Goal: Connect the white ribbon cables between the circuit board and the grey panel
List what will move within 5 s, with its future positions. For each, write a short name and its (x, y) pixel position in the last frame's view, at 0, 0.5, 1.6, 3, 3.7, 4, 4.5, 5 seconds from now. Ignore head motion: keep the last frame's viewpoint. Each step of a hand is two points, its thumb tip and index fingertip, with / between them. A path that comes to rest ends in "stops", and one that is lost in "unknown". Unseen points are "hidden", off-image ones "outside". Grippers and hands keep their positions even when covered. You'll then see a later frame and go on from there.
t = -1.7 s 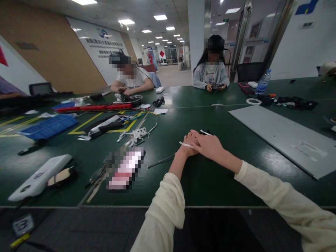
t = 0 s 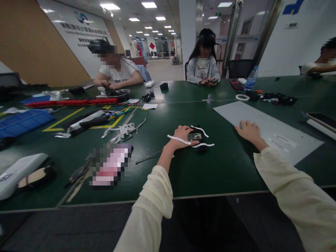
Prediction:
circuit board in black bracket: (195, 136) (195, 132) (195, 130) (195, 128) (204, 132) (209, 137) stops
large grey panel: (265, 130) (249, 131) (241, 136) (241, 136) (207, 150) stops
long white tape strip: (179, 139) (177, 138) (177, 139) (177, 138) (185, 140) (193, 144) stops
short white tape strip: (204, 145) (199, 141) (198, 144) (246, 117) (225, 122) (228, 126) (227, 122) (223, 122)
left hand: (199, 143)/(195, 130) (198, 139)/(194, 126) (198, 137)/(193, 124) (199, 136)/(194, 121) (208, 141)/(202, 126) (214, 147)/(208, 132) (213, 148)/(207, 134) (214, 143)/(208, 132)
right hand: (236, 126)/(243, 123) (224, 135)/(228, 127) (201, 145)/(198, 138) (233, 129)/(236, 124) (220, 131)/(217, 123) (225, 129)/(223, 121) (223, 129)/(221, 122) (219, 133)/(217, 126)

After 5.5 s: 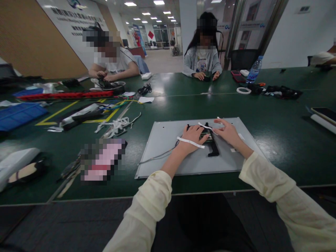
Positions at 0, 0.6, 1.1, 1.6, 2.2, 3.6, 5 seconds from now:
short white tape strip: (218, 118) (222, 108) (220, 110) (225, 102) (219, 110) (216, 112) (214, 131)
left hand: (208, 136)/(205, 130) (200, 130)/(201, 128) (199, 130)/(200, 129) (199, 130)/(200, 128) (199, 130)/(199, 127) (201, 131)/(204, 127) (209, 123)/(211, 127)
right hand: (214, 129)/(214, 121) (216, 123)/(217, 114) (214, 125)/(214, 116) (217, 121)/(217, 110) (214, 126)/(213, 116) (217, 132)/(211, 121) (220, 130)/(212, 123)

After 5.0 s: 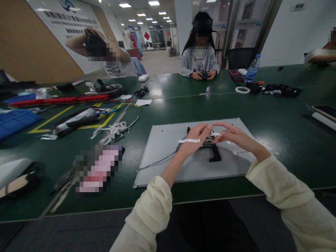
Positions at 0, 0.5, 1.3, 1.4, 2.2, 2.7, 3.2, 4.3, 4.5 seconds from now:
long white tape strip: (190, 141) (196, 153) (203, 158) (202, 158) (194, 167) hidden hidden (174, 147) (174, 146)
short white tape strip: (216, 134) (218, 147) hidden hidden hidden (218, 144) stops
left hand: (210, 127)/(212, 130) (214, 146)/(212, 151) (211, 150)/(208, 152) (211, 151)/(207, 152) (201, 154)/(199, 154) (193, 158)/(186, 146) (178, 162)/(176, 155) (174, 163)/(182, 150) (175, 162)/(183, 150)
right hand: (221, 133)/(212, 125) (221, 146)/(221, 149) (221, 148)/(221, 145) (223, 148)/(223, 144) (213, 176)/(202, 170) (220, 147)/(215, 144) (189, 144)/(188, 144) (185, 157)/(183, 157) (184, 161)/(180, 157)

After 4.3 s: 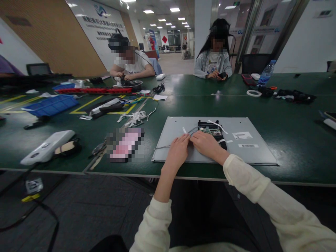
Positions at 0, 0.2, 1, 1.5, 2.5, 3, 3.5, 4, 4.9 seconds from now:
long white tape strip: (185, 132) (186, 132) (188, 135) (188, 135) (188, 136) (190, 138) (189, 135) stops
left hand: (184, 145)/(191, 136) (185, 144)/(192, 137) (189, 139)/(189, 135) (192, 140)/(188, 134) (185, 139)/(185, 131) (193, 139)/(188, 133) (193, 124)/(188, 121) (189, 116)/(188, 117) (188, 117)/(186, 119)
right hand: (194, 142)/(192, 142) (193, 144)/(190, 142) (192, 163)/(191, 146) (194, 164)/(192, 149) (194, 163)/(191, 149) (195, 163)/(192, 150) (193, 160)/(188, 146) (192, 148)/(184, 138) (224, 118)/(221, 115)

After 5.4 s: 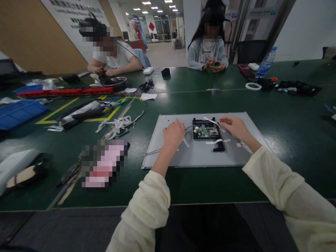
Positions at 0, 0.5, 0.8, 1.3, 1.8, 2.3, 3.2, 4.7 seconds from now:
left hand: (182, 123)/(179, 124) (183, 123)/(180, 120) (200, 126)/(202, 125) (199, 131)/(200, 129) (199, 130)/(199, 129) (200, 132)/(198, 133) (201, 127)/(202, 132) (178, 119)/(177, 114)
right hand: (223, 124)/(219, 121) (222, 120)/(220, 117) (207, 132)/(204, 119) (206, 136)/(199, 123) (206, 137)/(198, 125) (205, 138)/(200, 124) (208, 134)/(205, 120) (200, 171)/(187, 155)

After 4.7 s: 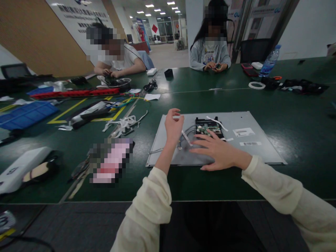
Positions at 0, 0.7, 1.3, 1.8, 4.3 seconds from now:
circuit board in black bracket: (208, 130) (215, 123) (263, 113) (294, 117) hidden
large grey panel: (212, 138) (219, 132) (269, 125) (294, 127) (300, 122)
long white tape strip: (186, 137) (191, 126) (237, 106) (268, 103) hidden
left hand: (181, 117)/(180, 113) (183, 122)/(183, 116) (184, 122)/(188, 120) (188, 123)/(189, 120) (191, 127)/(193, 126)
right hand: (203, 169)/(190, 153) (201, 152)/(195, 138) (232, 119)/(235, 111) (254, 112)/(261, 110) unknown

